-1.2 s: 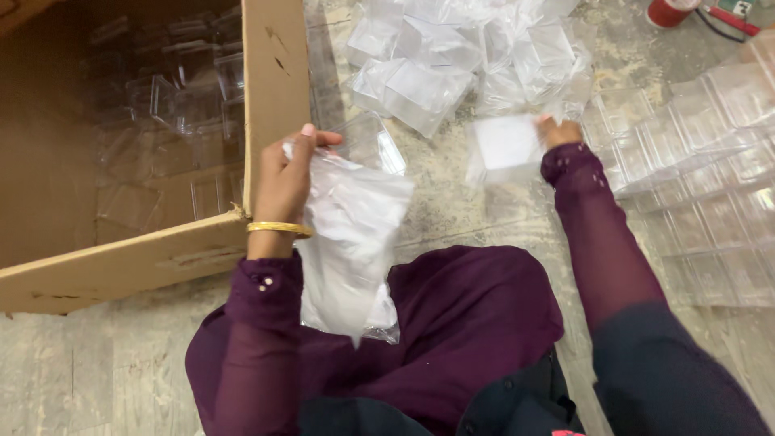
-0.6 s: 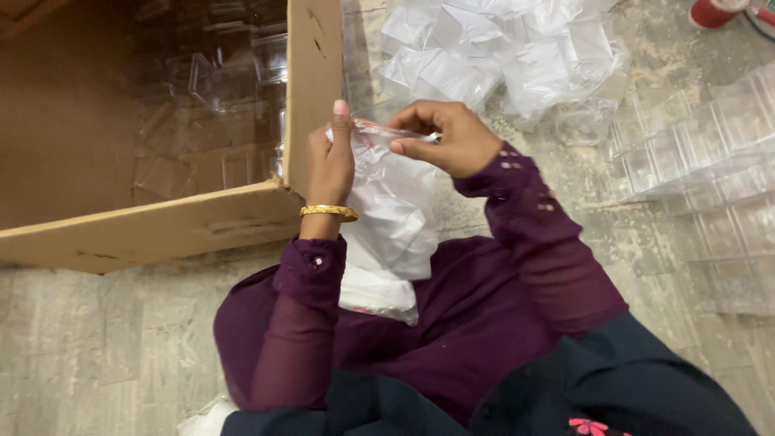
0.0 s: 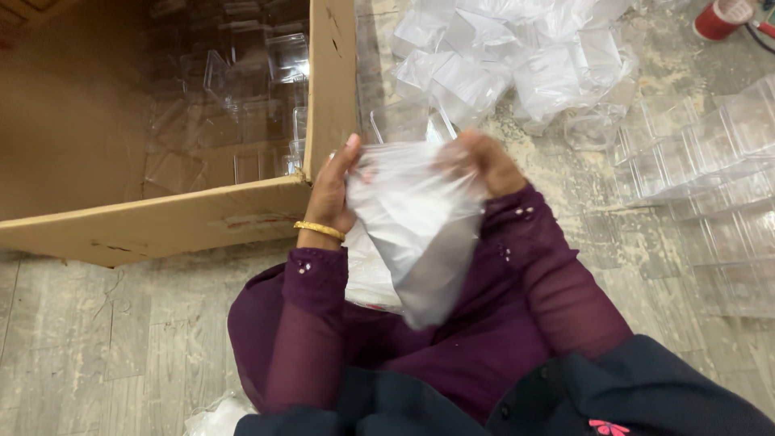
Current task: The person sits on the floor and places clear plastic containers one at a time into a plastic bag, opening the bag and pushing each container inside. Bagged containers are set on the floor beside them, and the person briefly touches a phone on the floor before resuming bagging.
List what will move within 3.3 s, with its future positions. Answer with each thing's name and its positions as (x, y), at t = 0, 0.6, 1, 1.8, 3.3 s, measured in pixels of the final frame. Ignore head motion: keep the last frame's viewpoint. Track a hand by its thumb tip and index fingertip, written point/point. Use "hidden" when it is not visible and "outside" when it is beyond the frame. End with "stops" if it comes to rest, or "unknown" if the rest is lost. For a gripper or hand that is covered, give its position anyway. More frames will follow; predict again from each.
bunch of thin plastic bags: (414, 224) (386, 199) (396, 193) (406, 205) (417, 224)
single translucent plastic bag: hidden (416, 132) (419, 66) (516, 138) hidden
clear plastic container: hidden hidden (447, 62) (525, 139) hidden
left hand: (356, 136)/(363, 153) (364, 121)/(360, 133) (364, 122)/(367, 130) (406, 131)/(409, 136) (394, 149)/(401, 169)
right hand: (467, 126)/(457, 148) (445, 85)/(436, 83) (458, 111)/(451, 86) (558, 107)/(554, 121) (432, 140)/(424, 153)

